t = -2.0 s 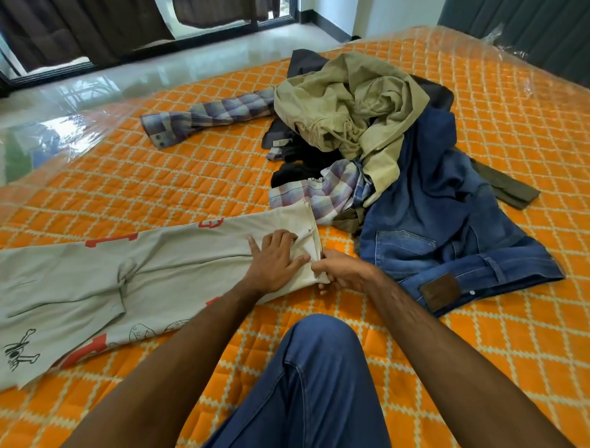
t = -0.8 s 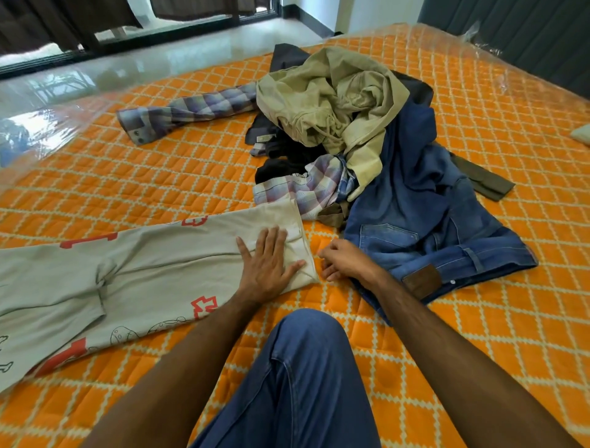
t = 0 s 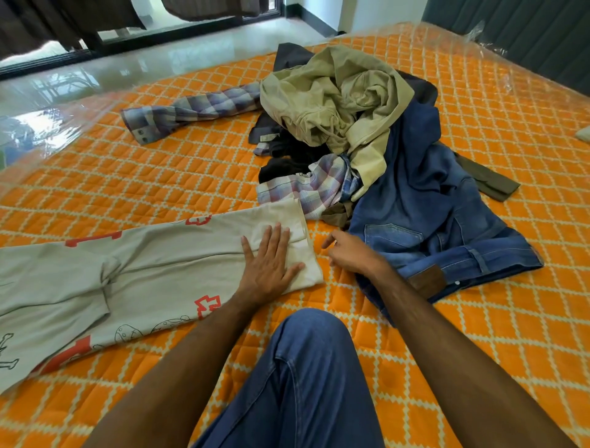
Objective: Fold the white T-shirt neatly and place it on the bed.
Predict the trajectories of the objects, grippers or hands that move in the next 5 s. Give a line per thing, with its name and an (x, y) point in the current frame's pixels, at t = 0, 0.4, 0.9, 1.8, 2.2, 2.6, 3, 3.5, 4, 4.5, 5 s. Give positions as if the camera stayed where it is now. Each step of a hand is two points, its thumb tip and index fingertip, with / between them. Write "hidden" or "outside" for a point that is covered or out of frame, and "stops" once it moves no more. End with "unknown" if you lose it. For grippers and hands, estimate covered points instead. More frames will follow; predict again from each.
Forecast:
white printed T-shirt: (143, 286) (141, 282) (122, 288) (72, 303) (89, 297) (82, 296) (128, 295) (117, 304) (123, 305) (114, 313) (48, 221)
left hand: (300, 260)/(284, 228) (301, 262)/(287, 231) (283, 253)/(274, 225) (106, 282)/(100, 258) (130, 296)/(133, 267) (133, 291)/(135, 257) (198, 277)/(184, 244) (83, 339)/(60, 307) (62, 315)/(51, 311) (69, 329)/(50, 314) outside/(20, 224)
right hand: (331, 253)/(323, 247) (297, 225)/(305, 238) (282, 216)/(282, 220) (105, 269)/(115, 267) (180, 261)/(213, 249) (165, 250)/(179, 229) (151, 225)/(165, 195) (26, 310)/(48, 279) (141, 265)/(164, 248) (123, 291)/(139, 281) outside

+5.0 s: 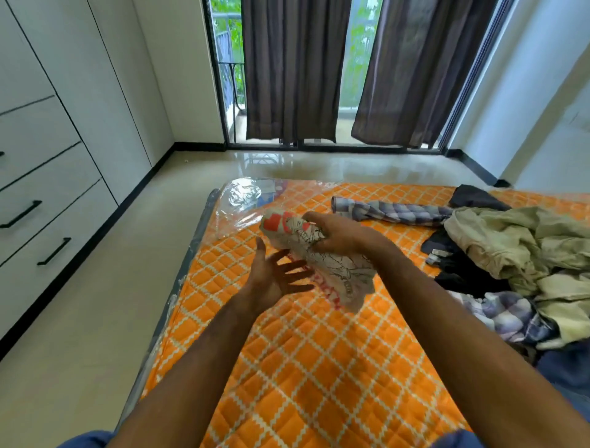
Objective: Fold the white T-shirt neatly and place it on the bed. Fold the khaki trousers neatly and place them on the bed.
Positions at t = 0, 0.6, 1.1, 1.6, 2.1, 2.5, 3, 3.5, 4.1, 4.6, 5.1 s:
white printed T-shirt: (324, 259) (304, 322) (305, 322) (275, 206) (259, 220) (257, 215) (246, 209) stops
khaki trousers: (524, 245) (524, 245) (524, 245) (524, 245) (524, 245) (524, 245) (524, 245) (524, 245) (524, 245) (577, 232) (570, 236)
left hand: (263, 236)/(300, 252) (273, 321)/(268, 321) (278, 307)/(274, 307) (249, 186)/(243, 182) (233, 208)/(226, 202) (250, 208)/(245, 198) (255, 224)/(247, 213) (319, 282)/(309, 268) (438, 282)/(434, 266) (496, 255)/(482, 258) (450, 192)/(451, 196)
right hand: (313, 245)/(302, 215) (307, 351)/(309, 336) (327, 308)/(326, 315) (293, 185)/(293, 187) (278, 209)/(289, 205) (261, 209)/(266, 196) (286, 239)/(288, 224) (337, 287)/(338, 273) (538, 285)/(562, 263) (541, 259)/(541, 259) (515, 263)/(519, 255)

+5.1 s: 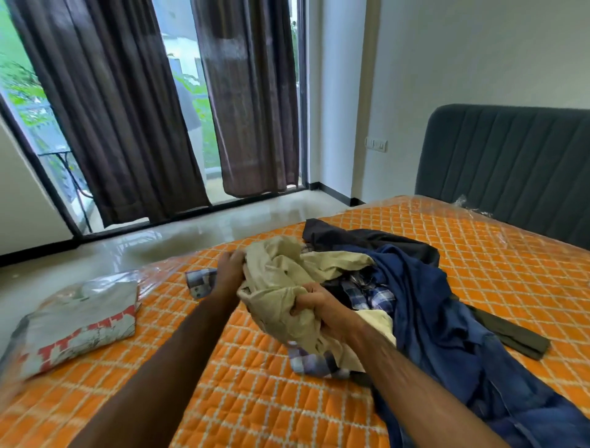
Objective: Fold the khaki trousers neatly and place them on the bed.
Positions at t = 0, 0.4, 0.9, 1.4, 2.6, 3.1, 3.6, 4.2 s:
khaki trousers: (290, 291) (198, 259) (137, 361) (195, 356) (202, 335) (170, 374) (135, 363) (154, 351)
left hand: (248, 253)/(254, 255) (134, 182)/(130, 171) (78, 293)/(92, 261) (55, 350)/(68, 348) (95, 333)/(68, 314) (59, 297)/(50, 285) outside outside
right hand: (293, 314)/(286, 310) (205, 308)/(186, 290) (113, 325)/(98, 290) (175, 285)/(165, 290) (195, 279)/(174, 267) (169, 411)/(128, 343) (187, 365)/(169, 340) (211, 237)/(193, 229)

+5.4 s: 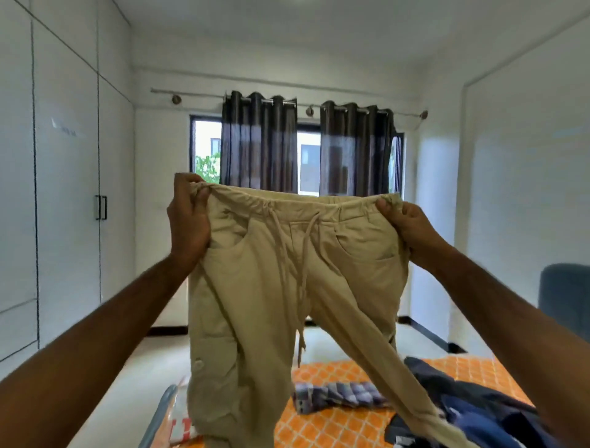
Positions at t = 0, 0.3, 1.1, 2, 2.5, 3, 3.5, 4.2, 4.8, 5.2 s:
khaki trousers: (290, 300) (281, 241) (259, 314) (262, 324) (248, 288) (248, 270) (265, 348) (293, 431) outside outside
left hand: (204, 188)/(204, 183) (185, 96)/(182, 89) (222, 214)/(212, 223) (273, 221)/(279, 206) (229, 155)/(235, 172) (231, 92)/(242, 119) (248, 204)/(256, 211) (285, 324)/(278, 318) outside outside
right hand: (379, 201)/(368, 212) (388, 93)/(373, 117) (319, 199)/(330, 213) (271, 185)/(273, 190) (282, 144)/(271, 156) (307, 84)/(299, 99) (309, 195)/(302, 206) (322, 327)/(323, 323) outside outside

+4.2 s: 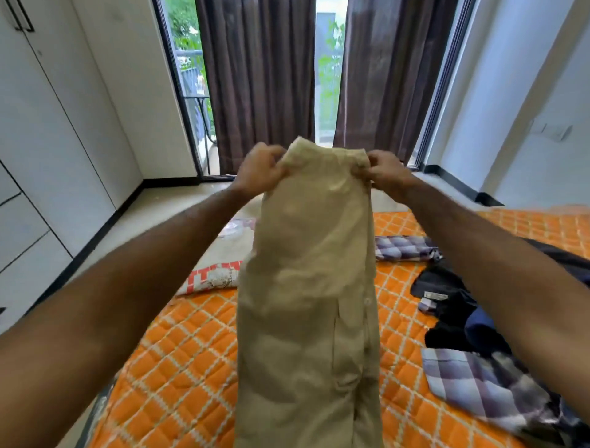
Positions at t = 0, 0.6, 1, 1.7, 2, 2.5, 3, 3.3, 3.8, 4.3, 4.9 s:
khaki trousers: (309, 305) (314, 363) (317, 400) (322, 414) (319, 441) (312, 445) outside outside outside (309, 406) (313, 354)
left hand: (295, 174)/(284, 167) (292, 344)/(265, 316) (286, 361)/(290, 367) outside outside outside outside outside outside outside/(291, 407) (291, 391)/(284, 360)
right hand: (353, 179)/(354, 173) (338, 337)/(354, 314) (350, 344)/(351, 339) outside/(361, 440) outside outside outside outside outside outside/(325, 435) (342, 386)/(360, 365)

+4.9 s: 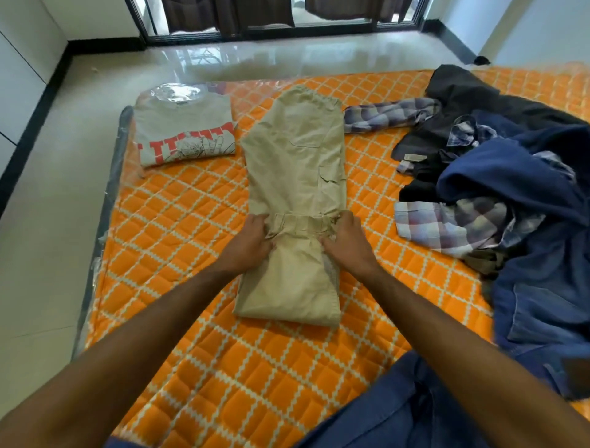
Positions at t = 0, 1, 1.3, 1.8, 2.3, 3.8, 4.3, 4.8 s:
khaki trousers: (295, 211) (297, 264) (307, 278) (310, 253) (305, 247) (285, 301) (275, 292) (268, 285)
left hand: (275, 241)/(267, 218) (271, 353)/(253, 354) (295, 273)/(296, 257) (318, 286)/(321, 245) (287, 311)/(303, 291) (269, 279)/(272, 275) (270, 269)/(270, 258) (240, 266)/(233, 270)
right hand: (321, 234)/(339, 218) (330, 315)/(320, 304) (336, 322)/(320, 321) (354, 254)/(368, 241) (322, 256)/(319, 233) (286, 287)/(311, 254) (320, 239)/(285, 252) (285, 270)/(309, 256)

